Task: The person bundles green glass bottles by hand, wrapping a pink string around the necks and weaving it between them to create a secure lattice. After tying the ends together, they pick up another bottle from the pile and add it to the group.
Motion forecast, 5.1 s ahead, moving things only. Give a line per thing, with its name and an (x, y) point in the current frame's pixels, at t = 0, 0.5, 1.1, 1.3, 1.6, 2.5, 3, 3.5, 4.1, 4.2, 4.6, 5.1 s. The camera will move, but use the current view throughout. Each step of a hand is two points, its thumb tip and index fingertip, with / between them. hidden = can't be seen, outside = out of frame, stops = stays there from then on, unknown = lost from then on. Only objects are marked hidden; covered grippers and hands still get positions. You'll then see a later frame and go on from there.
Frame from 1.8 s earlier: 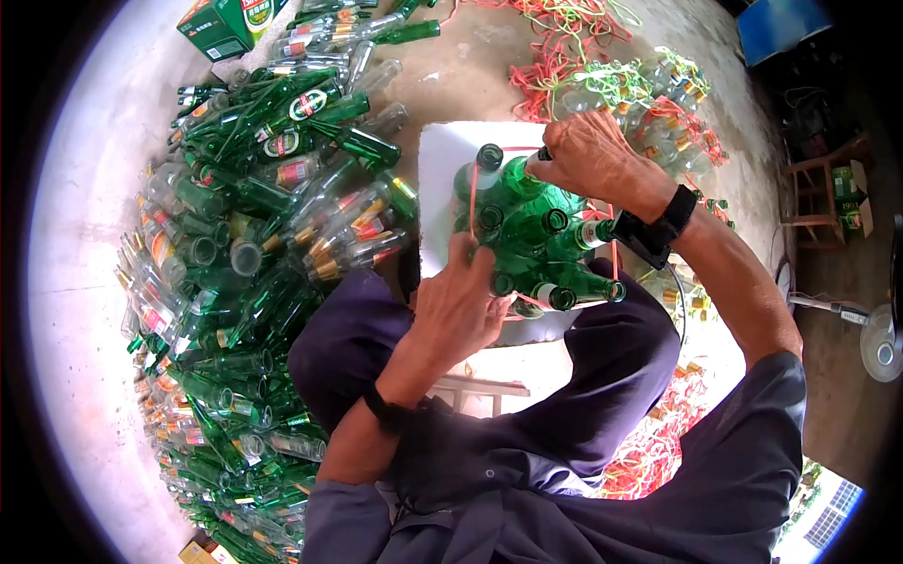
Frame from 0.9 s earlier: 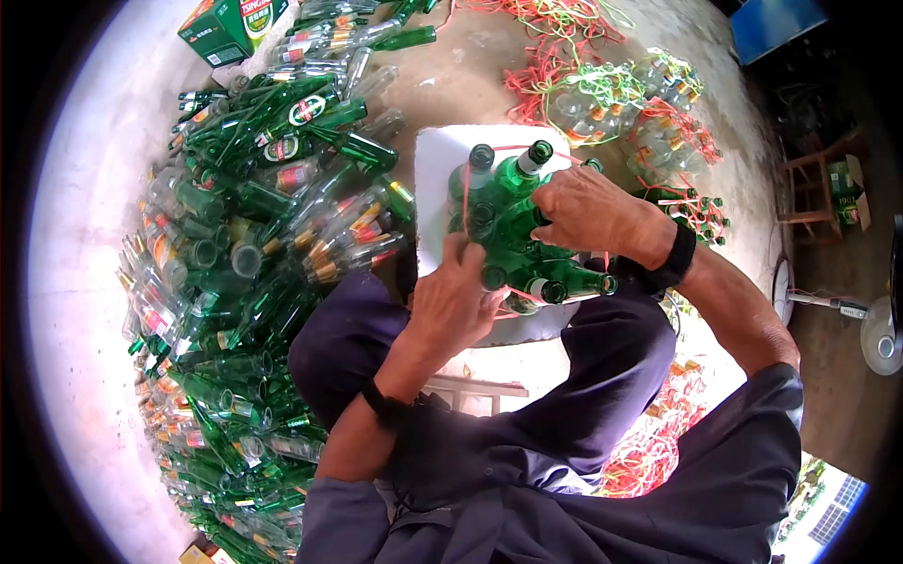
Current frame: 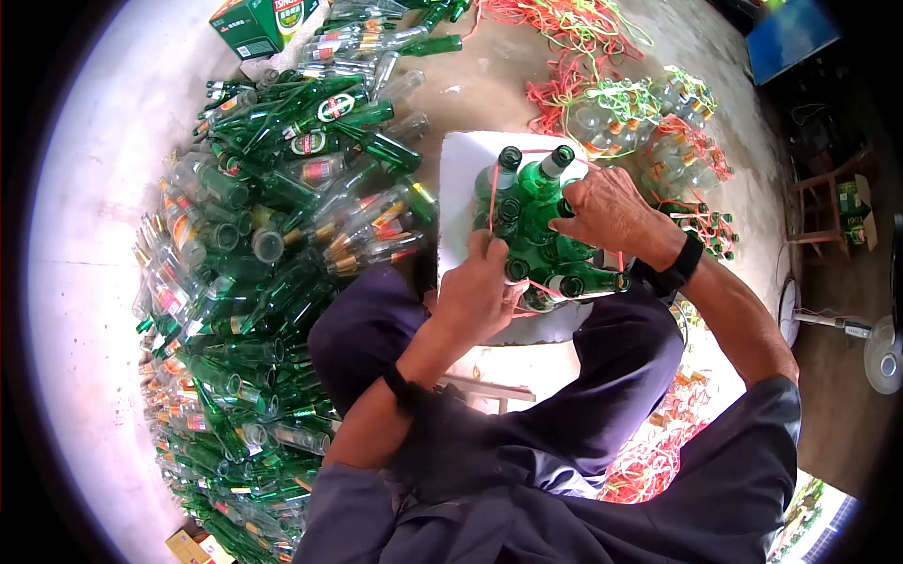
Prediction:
green glass bottle: hidden hidden hidden hidden hidden (347, 297) (348, 295) (337, 279) (246, 234) (232, 203) (579, 182) (610, 261)
bundle of green glass bottles: (546, 230) (526, 230) (509, 236) (478, 245) (458, 273) (511, 212) (528, 206) (523, 213) (516, 234) (525, 234) (541, 240) (548, 246)
pink string: (492, 209) (491, 213) (492, 209) (467, 249) (448, 282) (511, 193) (524, 191) (510, 183) (493, 215) stops
left hand: (515, 281)/(501, 247) (523, 281)/(497, 248) (516, 281)/(496, 250) (518, 272)/(509, 233) (519, 277)/(516, 246) (533, 276)/(529, 257) (546, 277)/(542, 256) (521, 289)/(520, 265) (515, 284)/(512, 275) (512, 285)/(513, 279) (521, 282)/(508, 253) (524, 280)/(500, 251)
right hand: (559, 219)/(585, 209) (556, 219)/(572, 199) (510, 287)/(513, 259) (381, 297)/(376, 269) (312, 289)/(318, 273) (366, 281)/(363, 284) (361, 285)/(367, 282) (338, 258)/(346, 249) (277, 146)/(296, 141) (271, 57)/(298, 57) unknown

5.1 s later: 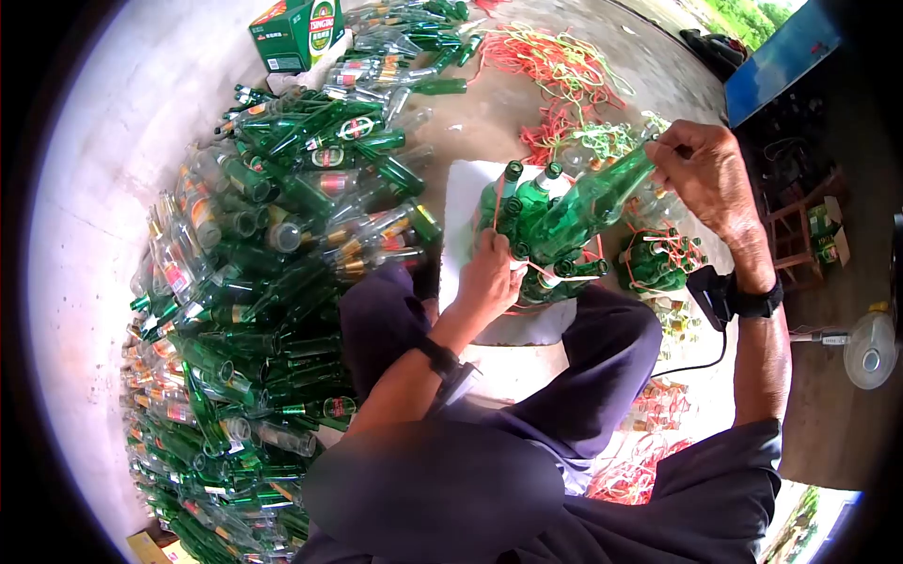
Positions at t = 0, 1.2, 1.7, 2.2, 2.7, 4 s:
green glass bottle: (591, 203) (576, 219) (544, 210) (548, 223) (549, 221) (543, 202)
left hand: (522, 267)/(504, 241) (518, 267)/(513, 242) (518, 271)/(517, 252) (516, 269)/(512, 258) (520, 268)/(517, 257) (518, 265)/(515, 249)
right hand: (651, 145)/(657, 158) (590, 186)/(619, 179) (558, 215)/(579, 198) (554, 198)/(573, 187) (564, 190)/(579, 173) (566, 205)/(583, 187)

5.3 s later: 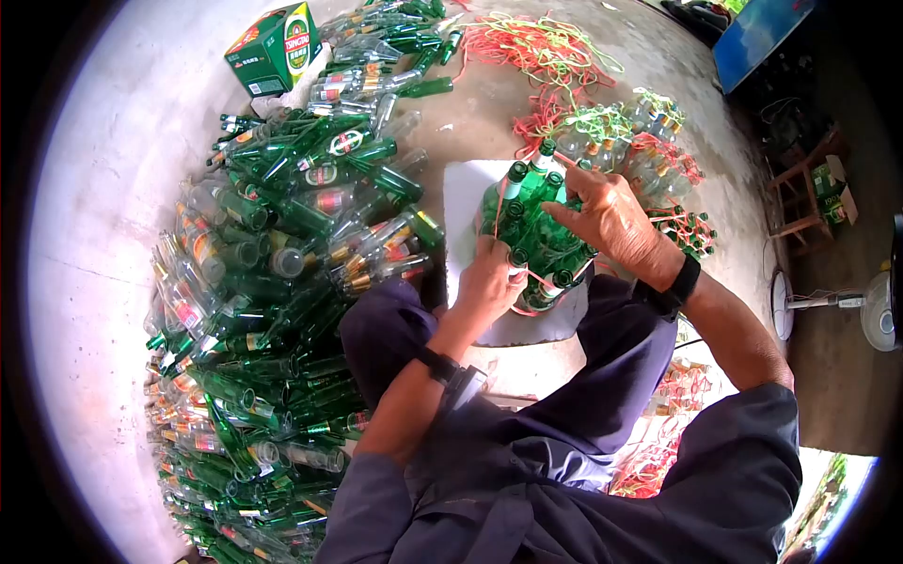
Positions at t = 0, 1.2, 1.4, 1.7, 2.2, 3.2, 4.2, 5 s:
bundle of green glass bottles: (538, 233) (537, 230) (534, 228) (534, 229) (539, 228) (550, 236) (552, 237) (561, 232)
pink string: (498, 220) (498, 219) (499, 216) (499, 220) (497, 221) (510, 269) (522, 286) (559, 293)
left hand: (521, 268)/(510, 245) (521, 270)/(507, 249) (524, 267)/(507, 245) (524, 269)/(508, 248) (523, 266)/(505, 249) (521, 301)/(521, 294) (545, 356)/(547, 348) (564, 230)/(562, 221)
right hand: (555, 200)/(575, 188) (526, 237)/(554, 234) (528, 210)/(546, 210) (545, 235)/(556, 188) (521, 266)/(536, 208) (535, 264)/(553, 223) (535, 295)/(521, 299) (533, 300)/(527, 312)

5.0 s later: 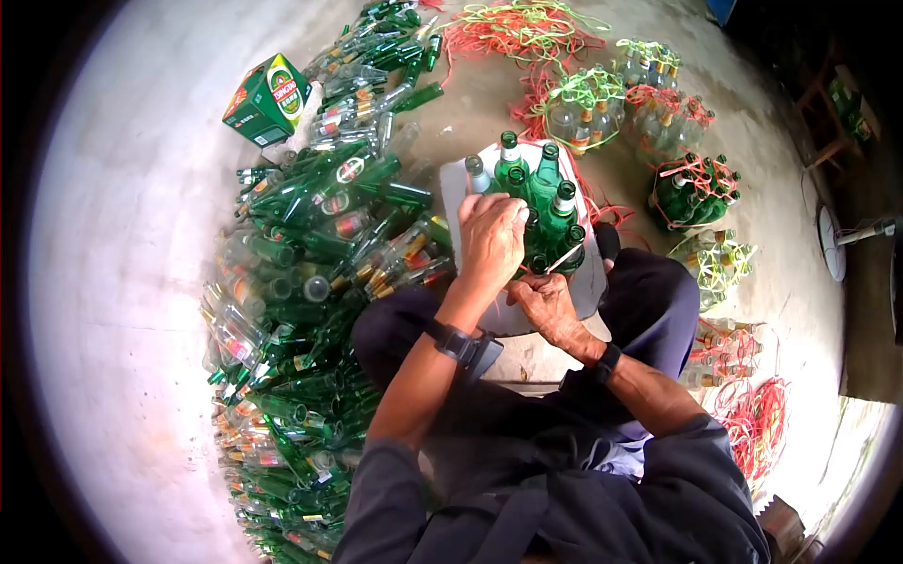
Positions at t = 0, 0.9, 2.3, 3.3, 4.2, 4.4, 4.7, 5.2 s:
pink string: (540, 274) (534, 279) (549, 266) (562, 253) (546, 246) (549, 244) (550, 251) (553, 259)
left hand: (526, 209)/(524, 200) (523, 208)/(520, 204) (520, 209)/(518, 196) (553, 254)/(562, 229) (515, 213)/(519, 203) (519, 202)/(523, 198) (523, 193)/(529, 196) (523, 221)/(540, 192)
right hand: (511, 286)/(512, 299) (526, 290)/(532, 300) (565, 258)/(565, 270) (545, 256)/(554, 278) (558, 262)/(574, 280) (562, 260)/(574, 282) (559, 264)/(567, 285) (569, 273)/(577, 295)

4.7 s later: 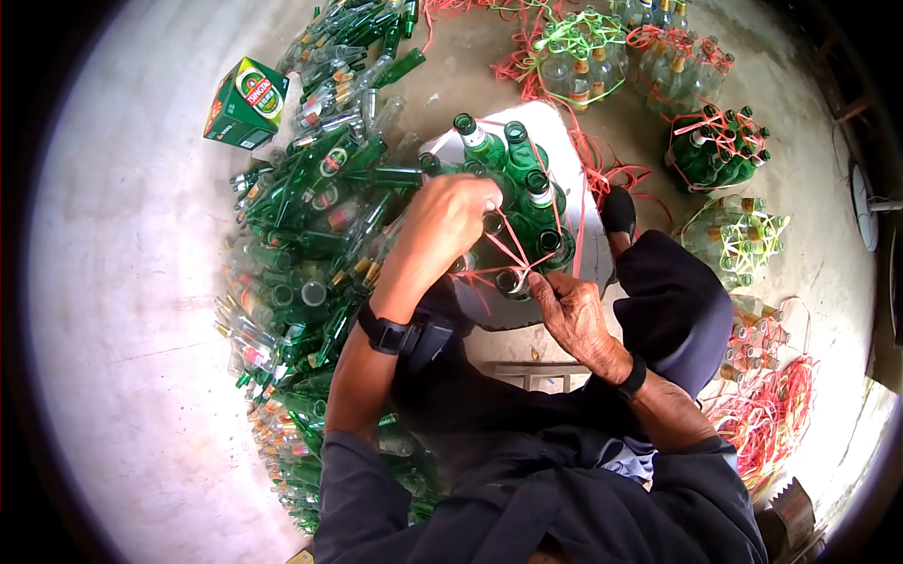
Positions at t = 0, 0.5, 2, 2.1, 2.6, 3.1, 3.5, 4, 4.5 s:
bundle of green glass bottles: (501, 204) (501, 212) (493, 223) (493, 224) (493, 225) (489, 224) (489, 217) (492, 214) (497, 212)
pink string: (522, 262) (526, 271) (537, 279) (537, 279) (542, 279) (552, 261) (546, 240) (547, 225) (546, 221)
left hand: (481, 195)/(490, 198) (479, 236)/(496, 198) (513, 285)/(516, 235) (513, 285)/(516, 235) (515, 286)/(518, 240) (514, 282)/(515, 240) (512, 282)/(517, 239) (514, 235)/(524, 218) (525, 229)/(542, 212)
right hand: (535, 276)/(549, 296) (545, 289)/(559, 310) (557, 304)/(570, 323) (558, 305)/(572, 324) (568, 305)/(586, 325) (587, 268)/(608, 279) (563, 202)/(585, 209) (556, 212)/(554, 216) (538, 220)/(566, 227)

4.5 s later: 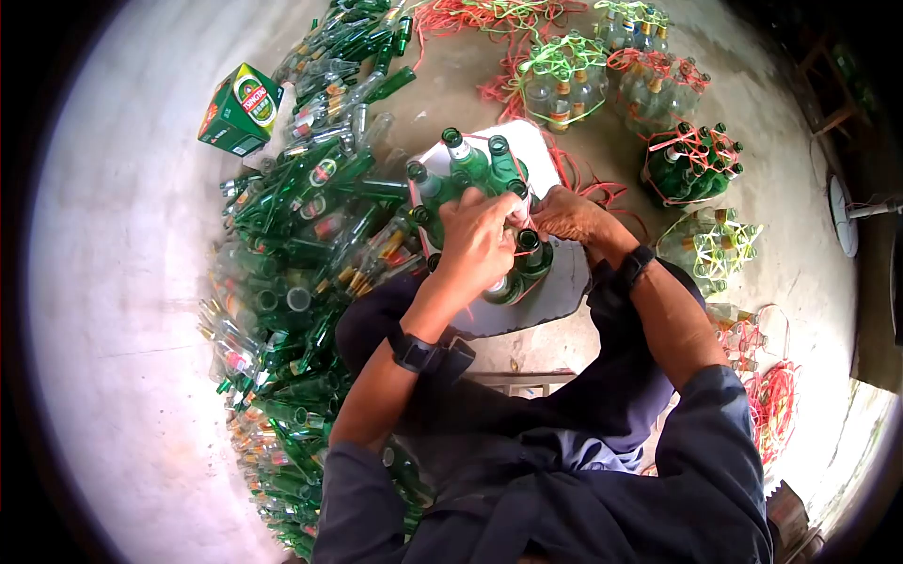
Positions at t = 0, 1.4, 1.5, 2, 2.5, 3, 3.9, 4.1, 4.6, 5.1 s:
bundle of green glass bottles: (480, 216) (478, 215) (477, 216) (472, 218) (472, 216) (470, 217) (460, 218) (461, 216) (467, 212) (470, 209)
pink string: (525, 226) (508, 235) (508, 236) (519, 228) (522, 230) (526, 229) (511, 219) (508, 215) (516, 211) (521, 209)
left hand: (505, 232)/(521, 216) (455, 226)/(464, 215) (458, 229)/(464, 216) (498, 263)/(497, 224) (495, 266)/(499, 230) (491, 264)/(496, 226) (490, 262)/(487, 231) (491, 262)/(488, 231) (493, 264)/(492, 229) (498, 251)/(499, 219)
right hand: (518, 225)/(543, 234) (542, 230)/(550, 232) (545, 227)/(558, 232) (546, 233)/(565, 239) (555, 229)/(584, 236) (567, 230)/(581, 232) (545, 192)/(557, 192) (526, 186)/(534, 182) (510, 165)/(527, 163) (518, 173)/(528, 182)

